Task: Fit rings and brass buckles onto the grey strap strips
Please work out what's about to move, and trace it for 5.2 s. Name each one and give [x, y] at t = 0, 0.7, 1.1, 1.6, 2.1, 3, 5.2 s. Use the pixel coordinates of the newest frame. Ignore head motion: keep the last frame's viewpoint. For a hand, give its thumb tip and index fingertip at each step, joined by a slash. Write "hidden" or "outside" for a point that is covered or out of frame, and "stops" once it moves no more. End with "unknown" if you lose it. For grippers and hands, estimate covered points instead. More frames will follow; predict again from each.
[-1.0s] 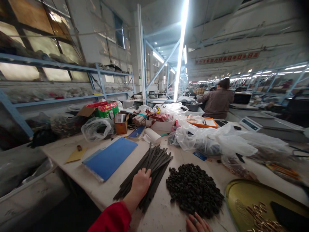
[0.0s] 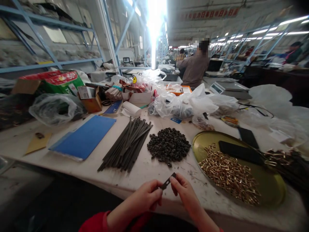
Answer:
grey strap strip: [167, 183] [171, 180] [162, 175] [163, 179] [163, 182] [168, 183] hidden
small dark grey ring: hidden hidden [169, 165] [170, 170] [171, 176] [174, 181] hidden
left hand: [160, 194]/[164, 194] [168, 184]/[170, 191] [158, 183]/[164, 179] [159, 194]/[164, 191] [162, 194]/[167, 187] [165, 185]/[166, 194] unknown
right hand: [173, 174]/[176, 185] [177, 173]/[176, 178] [171, 164]/[171, 167] [171, 173]/[171, 173] [172, 177]/[174, 180] [177, 179]/[175, 178] unknown

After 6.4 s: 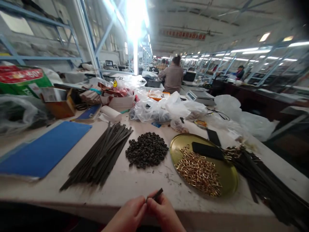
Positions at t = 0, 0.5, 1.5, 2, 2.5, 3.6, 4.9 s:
grey strap strip: [155, 196] [150, 184] [141, 184] [141, 177] [142, 176] [142, 182] [141, 182]
brass buckle: hidden hidden [146, 186] [146, 182] [148, 179] [146, 188] [145, 190]
left hand: [147, 205]/[146, 216] [147, 188]/[147, 193] [146, 188]/[143, 195] [145, 181]/[143, 187] [145, 181]/[143, 187] [146, 187]/[143, 197] [145, 190]/[143, 197]
right hand: [150, 199]/[149, 198] [171, 176]/[169, 177] [147, 188]/[147, 188] [149, 181]/[149, 177] [148, 182]/[147, 189] [151, 192]/[146, 186] [145, 190]/[146, 187]

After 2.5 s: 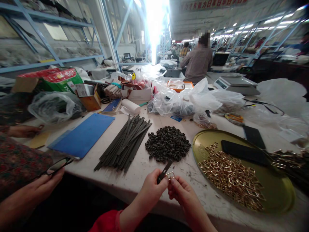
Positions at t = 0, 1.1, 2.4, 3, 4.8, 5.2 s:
grey strap strip: [164, 171] [165, 178] [164, 178] [166, 178] [155, 174] [166, 179]
brass buckle: [170, 176] [169, 184] [168, 187] [168, 184] [159, 180] [175, 177]
left hand: [168, 177]/[166, 182] [169, 184]/[166, 193] [169, 188]/[166, 193] [166, 186]/[163, 190] [152, 180]/[155, 187] [161, 185]/[159, 194]
right hand: [171, 179]/[169, 185] [175, 190]/[169, 183] [168, 187]/[169, 183] [167, 186]/[163, 181] [165, 182]/[166, 182] [177, 178]/[176, 171]

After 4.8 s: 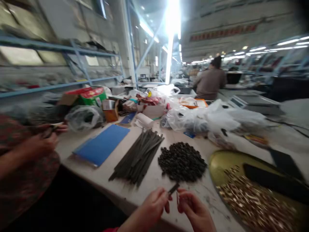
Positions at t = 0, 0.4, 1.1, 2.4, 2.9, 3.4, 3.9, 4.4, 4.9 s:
grey strap strip: [173, 189] [184, 197] [206, 215] [178, 203] [181, 213] [183, 208] [182, 210] [175, 198] [173, 190]
brass buckle: [178, 197] [194, 196] [202, 220] [183, 205] [186, 214] [185, 208] [187, 211] [179, 198] [176, 190]
left hand: [170, 195]/[172, 205] [180, 203]/[178, 213] [205, 228]/[202, 231] [183, 206]/[180, 211] [185, 216]/[186, 223] [188, 212]/[187, 219] [182, 211]/[183, 202] [182, 199]/[182, 202] [176, 192]/[176, 196]
right hand: [184, 200]/[184, 201] [197, 197]/[195, 190] [206, 214]/[202, 216] [185, 212]/[186, 211] [189, 217]/[189, 218] [191, 222]/[186, 210] [191, 208]/[188, 202] [185, 187]/[184, 187] [185, 184]/[185, 187]

